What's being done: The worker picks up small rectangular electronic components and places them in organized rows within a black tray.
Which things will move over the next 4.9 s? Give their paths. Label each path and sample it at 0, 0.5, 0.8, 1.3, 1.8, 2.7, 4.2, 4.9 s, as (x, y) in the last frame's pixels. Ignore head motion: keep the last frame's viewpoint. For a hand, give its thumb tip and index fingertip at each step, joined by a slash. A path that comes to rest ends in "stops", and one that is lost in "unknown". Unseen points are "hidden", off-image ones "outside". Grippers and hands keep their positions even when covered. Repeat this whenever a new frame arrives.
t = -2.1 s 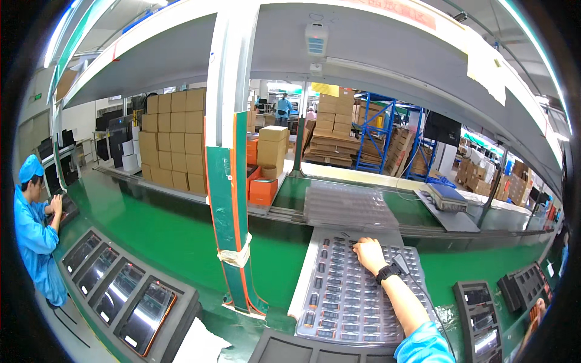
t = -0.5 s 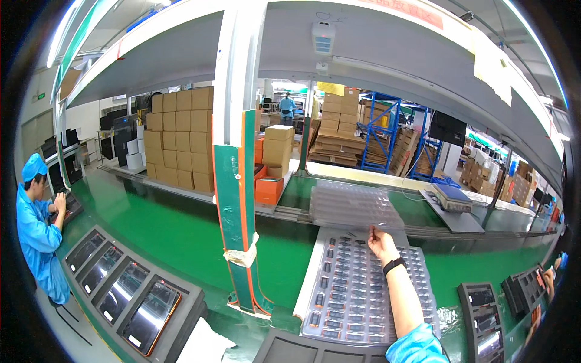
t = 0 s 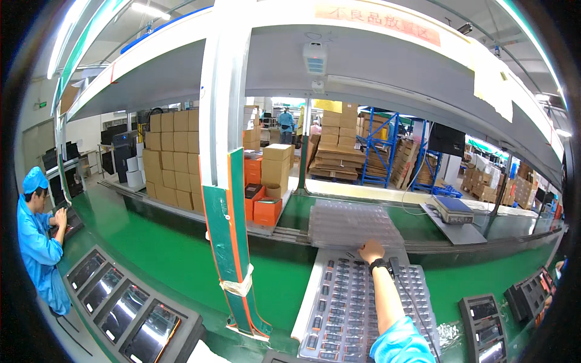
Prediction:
bunch of small black-and-orange components: (367, 250) (359, 248) (354, 248) hidden hidden hidden hidden hidden
right hand: (358, 249)/(363, 249) (355, 253)/(360, 249) (353, 249)/(359, 248) (420, 345)/(421, 345) (423, 354)/(428, 355) outside outside outside

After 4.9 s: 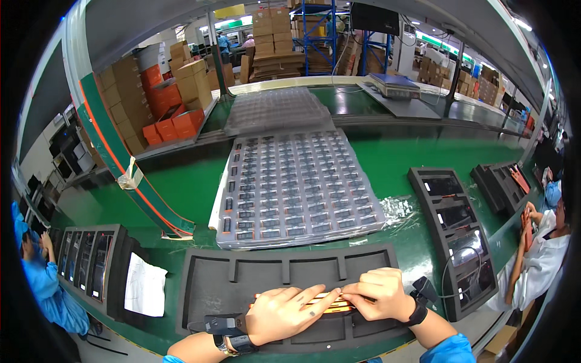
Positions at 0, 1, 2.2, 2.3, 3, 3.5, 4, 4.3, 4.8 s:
bunch of small black-and-orange components: hidden (355, 279) (379, 265) (380, 265) (360, 264) (370, 273) (343, 298) (339, 301) (338, 299)
right hand: (345, 295)/(347, 290) (360, 276)/(356, 278) (378, 246)/(380, 258) (379, 247)/(381, 257) (362, 262)/(359, 270) (366, 273)/(373, 273) (337, 300)/(346, 295) (329, 305)/(341, 298) (335, 313)/(341, 303)

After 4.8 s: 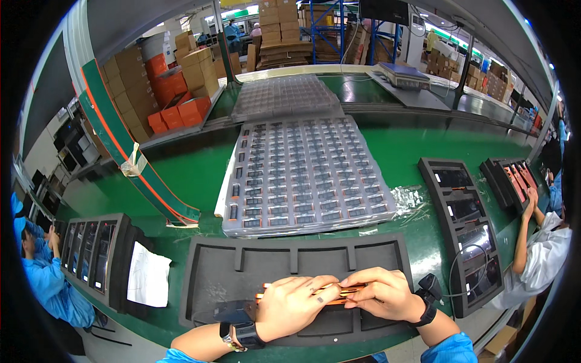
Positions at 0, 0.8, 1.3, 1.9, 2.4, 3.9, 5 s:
bunch of small black-and-orange components: (349, 290) (352, 285) (351, 285) (348, 285) (347, 282) (361, 290) (343, 286)
left hand: (327, 295)/(332, 288) (336, 299)/(333, 289) (342, 305)/(333, 286) (342, 305)/(333, 287) (343, 306)/(335, 287) (339, 305)/(353, 295) (330, 292)/(326, 287)
right hand: (345, 305)/(352, 295) (358, 282)/(365, 276) (358, 286)/(369, 284) (355, 296)/(363, 287) (357, 301)/(361, 286) (376, 287)/(339, 258) (355, 289)/(354, 280)

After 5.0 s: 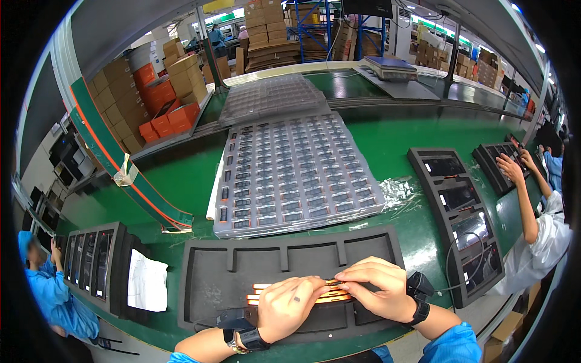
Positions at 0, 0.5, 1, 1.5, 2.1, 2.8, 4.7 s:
orange-edged smartphone: (302, 301) (300, 302) (300, 302) (302, 302) (302, 302) (303, 301) (244, 270)
orange-edged smartphone: (302, 296) (300, 297) (300, 297) (303, 297) (303, 296) (304, 295) (264, 276)
orange-edged smartphone: (306, 285) (303, 286) (301, 285) (305, 285) (302, 284) (301, 285) (322, 264)
left hand: (320, 288)/(315, 283) (320, 286)/(314, 282) (319, 285)/(314, 279) (325, 290)/(326, 284) (314, 287)/(322, 279) (321, 285)/(326, 277) (249, 279)/(245, 282)
right hand: (344, 284)/(342, 275) (350, 289)/(348, 284) (340, 300)/(342, 295) (340, 292)/(348, 279) (347, 298)/(346, 295) (340, 308)/(342, 301) (321, 279)/(321, 261)

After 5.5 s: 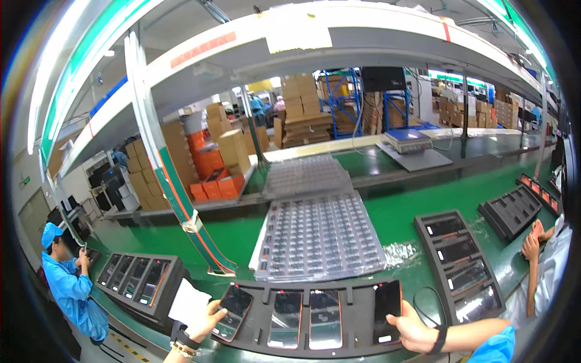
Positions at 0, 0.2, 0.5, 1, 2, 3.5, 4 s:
black foam tray: (307, 319) (307, 319) (307, 319) (310, 317) (417, 289) (470, 263) (471, 258)
orange-edged smartphone: (232, 312) (244, 310) (246, 313) (246, 313) (360, 260) (445, 222) (446, 215)
orange-edged smartphone: (286, 319) (286, 319) (286, 319) (286, 319) (410, 290) (464, 242) (463, 235)
orange-edged smartphone: (325, 319) (325, 319) (325, 319) (325, 319) (448, 313) (479, 266) (477, 258)
orange-edged smartphone: (388, 311) (367, 313) (368, 316) (368, 316) (480, 330) (492, 297) (491, 289)
left hand: (227, 311)/(225, 302) (236, 310)/(232, 301) (229, 318)/(223, 303) (224, 318)/(218, 308) (272, 276)/(312, 271) (294, 311)/(300, 304) (296, 311)/(302, 304)
right hand: (385, 318)/(387, 303) (365, 320)/(371, 305) (390, 329)/(402, 297) unknown

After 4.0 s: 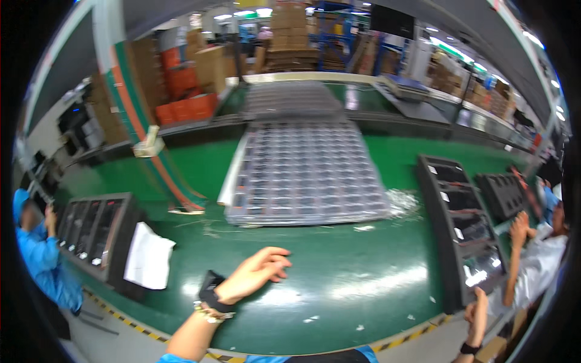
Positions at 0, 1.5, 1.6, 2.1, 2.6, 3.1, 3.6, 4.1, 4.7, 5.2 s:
left hand: (280, 264)/(287, 254) (273, 322)/(300, 308) unknown
right hand: (480, 293)/(472, 294) (519, 320)/(512, 296) unknown

